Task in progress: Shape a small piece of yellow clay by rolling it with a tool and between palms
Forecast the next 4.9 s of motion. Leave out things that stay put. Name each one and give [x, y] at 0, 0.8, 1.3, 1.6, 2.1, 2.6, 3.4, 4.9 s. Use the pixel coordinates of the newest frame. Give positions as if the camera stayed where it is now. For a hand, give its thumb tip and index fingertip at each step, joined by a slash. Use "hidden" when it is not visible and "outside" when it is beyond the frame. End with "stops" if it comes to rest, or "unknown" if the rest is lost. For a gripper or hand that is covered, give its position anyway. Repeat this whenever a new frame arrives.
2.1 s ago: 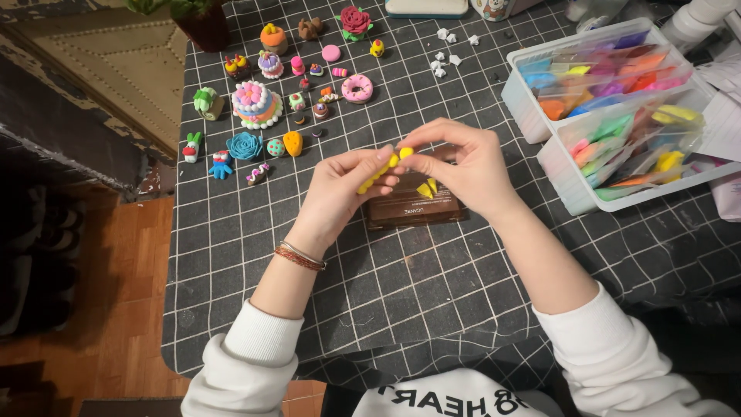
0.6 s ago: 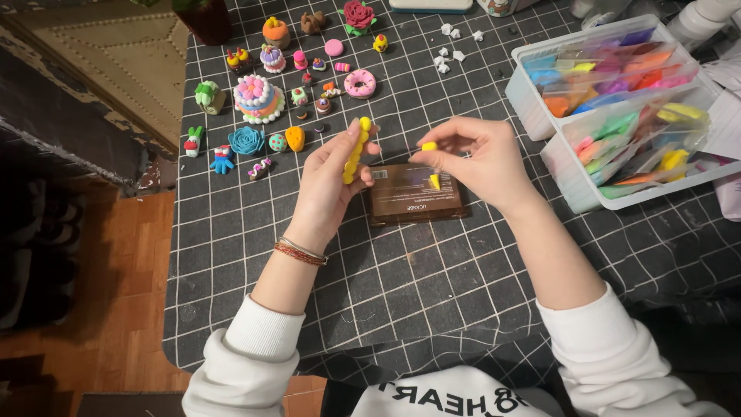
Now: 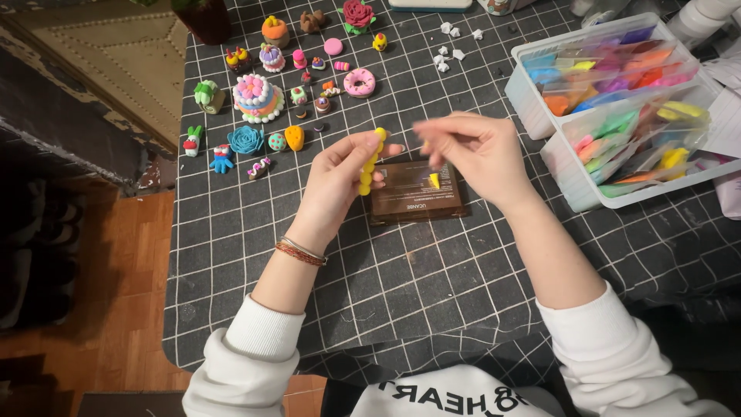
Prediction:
main piece of yellow clay: [370, 162] [380, 172] [383, 175] [381, 168] [367, 163] [372, 169] [376, 176] [395, 169]
small yellow clay bit: [424, 134] [417, 140] [407, 150] [399, 142] hidden hidden hidden hidden
small yellow clay bit: [434, 180] [434, 180] [434, 180] [434, 180] [432, 159] [430, 141] [427, 131] [427, 151]
left hand: [373, 138]/[387, 137] [395, 146]/[404, 149] [400, 150]/[409, 156] [393, 146]/[398, 144] [377, 133]/[386, 134] [393, 149]/[390, 136] [399, 159]/[394, 144] [403, 155]/[402, 156]
right hand: [421, 138]/[416, 133] [413, 147]/[411, 129] [406, 153]/[399, 138] [424, 143]/[421, 133] [429, 173]/[424, 156] [424, 148]/[416, 138] [420, 138]/[414, 123] [410, 159]/[408, 145]

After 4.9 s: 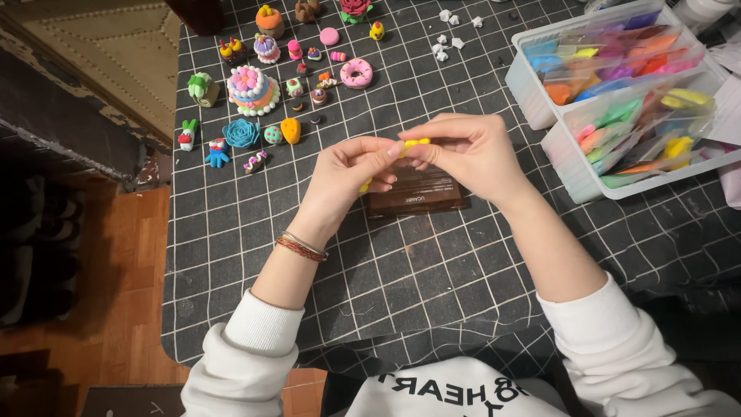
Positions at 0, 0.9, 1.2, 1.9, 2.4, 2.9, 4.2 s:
main piece of yellow clay: [391, 160] [401, 148] [402, 149] [397, 153] [406, 151] [398, 153] [397, 142]
left hand: [400, 146]/[400, 147] [394, 142]/[398, 145] [395, 139]/[395, 138] [390, 137]/[393, 154] [400, 146]/[397, 145] [394, 148]/[392, 142] [397, 141]/[391, 134]
right hand: [407, 149]/[404, 135] [404, 157]/[401, 136] [399, 174]/[401, 118] [399, 161]/[397, 147] [398, 161]/[395, 136] [401, 162]/[399, 140] [403, 146]/[397, 134]

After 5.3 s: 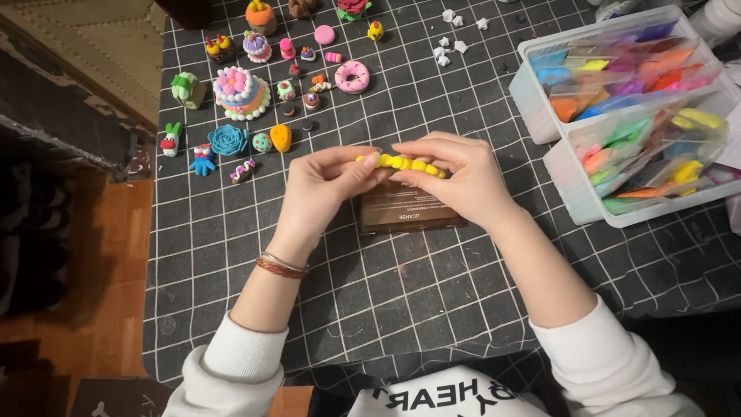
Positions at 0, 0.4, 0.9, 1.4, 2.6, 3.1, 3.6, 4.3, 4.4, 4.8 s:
main piece of yellow clay: [399, 163] [400, 172] [398, 162] [388, 171] [376, 172] [372, 173] [385, 175] [392, 179] stops
left hand: [381, 154]/[380, 148] [389, 167]/[384, 153] [394, 173]/[380, 146] [390, 170]/[384, 158] [396, 168]/[392, 159] [397, 167]/[394, 161] [387, 152]/[403, 157] [400, 171]/[407, 156] [400, 170]/[408, 158] [403, 171]/[408, 163]
right hand: [399, 175]/[397, 151] [391, 179]/[388, 164] [403, 173]/[400, 151] [393, 179]/[395, 165] [396, 175]/[397, 162] [397, 175]/[400, 167] [406, 159]/[402, 142] [379, 226]/[378, 134] [378, 222]/[378, 135] [383, 210]/[382, 145]

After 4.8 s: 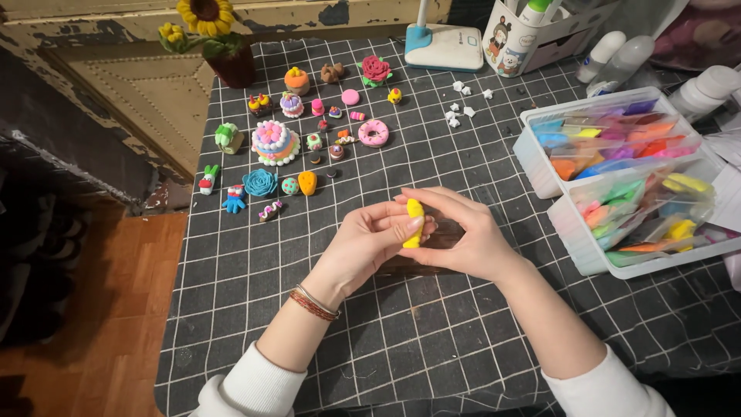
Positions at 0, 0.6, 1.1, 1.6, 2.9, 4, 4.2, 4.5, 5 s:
left hand: [422, 218]/[425, 210] [416, 215]/[426, 207] [415, 206]/[423, 209] [425, 217]/[420, 209] [424, 218]/[422, 219] [427, 230]/[424, 223] [429, 225]/[435, 223] [429, 226]/[431, 229] [428, 221]/[432, 230]
right hand: [402, 253]/[404, 194] [411, 243]/[414, 186] [409, 238]/[412, 192] [407, 237]/[403, 201] [404, 242]/[402, 207] [403, 241]/[404, 214] [400, 244]/[402, 218] stops

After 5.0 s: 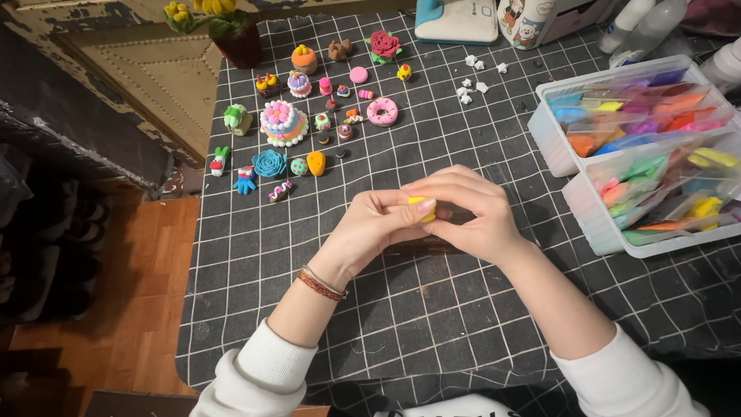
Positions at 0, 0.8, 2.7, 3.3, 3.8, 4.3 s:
main piece of yellow clay: [423, 208] [432, 213] [480, 240] [482, 244] [459, 242] [440, 241]
left hand: [435, 198]/[439, 208] [438, 201]/[450, 208] [445, 226]/[461, 126] [443, 191]/[458, 136] [481, 196]/[467, 148] [430, 195]/[447, 150]
right hand: [406, 216]/[408, 197] [402, 230]/[407, 202] [560, 144]/[471, 85] [553, 166]/[473, 107] [550, 147]/[488, 99] [556, 167]/[486, 100]

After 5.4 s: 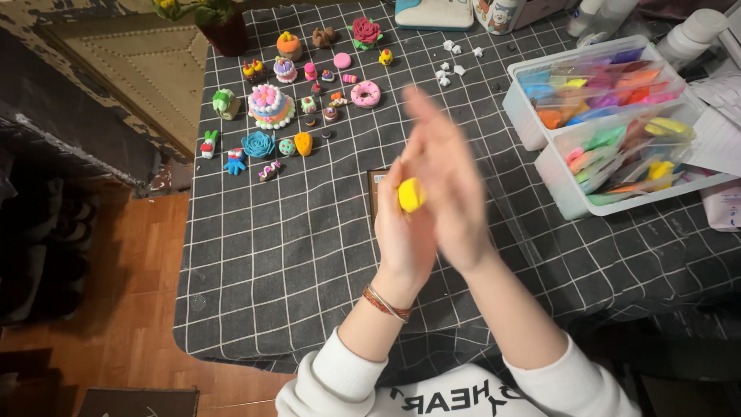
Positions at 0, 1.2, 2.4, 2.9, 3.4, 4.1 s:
main piece of yellow clay: [410, 195] [401, 229] [400, 172] hidden hidden [373, 138]
left hand: [394, 167]/[422, 130] [319, 155]/[375, 103] [358, 105]/[400, 79] [331, 90]/[385, 66] [291, 95]/[350, 56] [305, 91]/[385, 65]
right hand: [424, 153]/[415, 98] [467, 185]/[378, 117] [410, 125]/[417, 24] [399, 125]/[385, 42] [321, 172]/[292, 72] [365, 105]/[369, 33]

